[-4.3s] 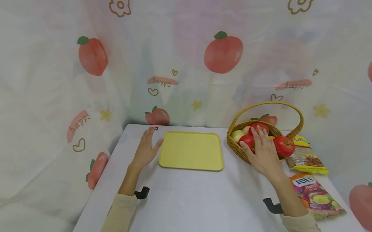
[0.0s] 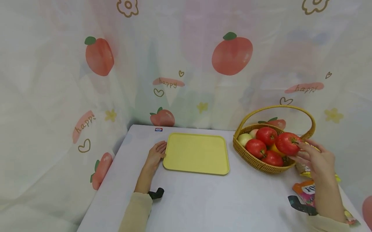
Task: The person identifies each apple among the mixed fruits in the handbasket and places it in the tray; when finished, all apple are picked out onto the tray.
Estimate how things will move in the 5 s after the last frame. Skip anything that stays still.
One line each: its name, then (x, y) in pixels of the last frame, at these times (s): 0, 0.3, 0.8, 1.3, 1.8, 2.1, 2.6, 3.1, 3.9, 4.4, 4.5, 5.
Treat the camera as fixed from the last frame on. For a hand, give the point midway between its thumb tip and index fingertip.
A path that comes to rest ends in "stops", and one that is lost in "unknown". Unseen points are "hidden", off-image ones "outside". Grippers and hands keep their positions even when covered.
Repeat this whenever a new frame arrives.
red apple: (288, 144) (287, 142) (279, 141) (268, 140) (257, 138) (252, 137) (243, 136) (234, 135) (223, 134) (215, 134) (213, 134) (204, 136)
right hand: (307, 138) (305, 138) (297, 137) (286, 135) (275, 132) (270, 132) (261, 131) (250, 129) (239, 128) (230, 128) (228, 129) (218, 130)

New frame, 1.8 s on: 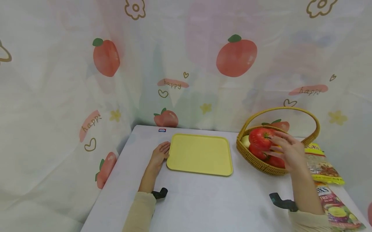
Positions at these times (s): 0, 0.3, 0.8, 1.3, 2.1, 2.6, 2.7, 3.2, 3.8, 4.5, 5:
red apple: (262, 139) (256, 138) (248, 137) (238, 136) (227, 135) (220, 135) (217, 135) (208, 137) (198, 139) (190, 139) (186, 140)
right hand: (279, 134) (274, 133) (265, 132) (254, 130) (243, 129) (234, 129) (232, 130) (222, 131) (210, 134) (202, 134) (198, 134)

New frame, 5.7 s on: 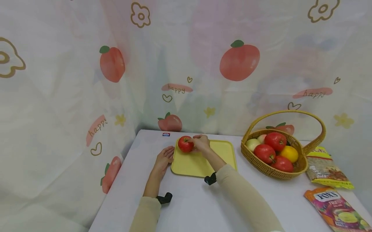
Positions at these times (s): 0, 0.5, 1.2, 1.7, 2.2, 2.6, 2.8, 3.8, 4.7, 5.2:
right hand: (197, 138) (199, 137) (209, 131) (219, 128) (235, 126) (252, 127) (258, 128) (284, 139) (277, 141) (274, 146)

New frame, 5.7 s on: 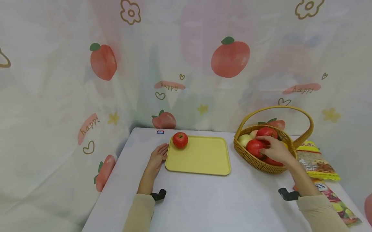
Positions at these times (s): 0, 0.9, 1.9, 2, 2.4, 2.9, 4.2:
red apple: (256, 148) (256, 147) (254, 145) (254, 145) (253, 142) (250, 139) (220, 137)
right hand: (263, 144) (265, 144) (265, 138) (266, 137) (268, 137) (264, 135) (233, 133)

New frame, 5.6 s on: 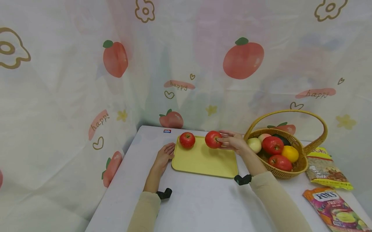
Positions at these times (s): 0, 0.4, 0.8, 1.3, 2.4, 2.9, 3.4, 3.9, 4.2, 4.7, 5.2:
red apple: (214, 139) (210, 141) (207, 143) stops
right hand: (226, 135) (220, 137) (217, 138) (218, 138) (239, 130) (260, 128) (280, 127) (287, 130) (288, 136) (283, 137) (281, 138)

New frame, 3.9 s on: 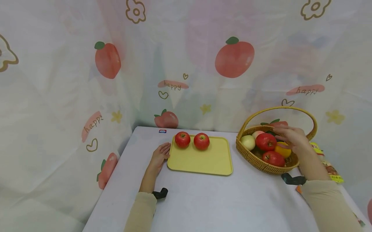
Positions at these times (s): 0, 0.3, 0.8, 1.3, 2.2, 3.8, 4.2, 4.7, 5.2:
red apple: (266, 142) (266, 142) (266, 142) (265, 142) (265, 139) (263, 133) (255, 133) (244, 132) (234, 134)
right hand: (278, 127) (280, 133) (275, 134) (273, 135) (276, 134) (275, 128) (266, 127) (256, 126) (246, 127)

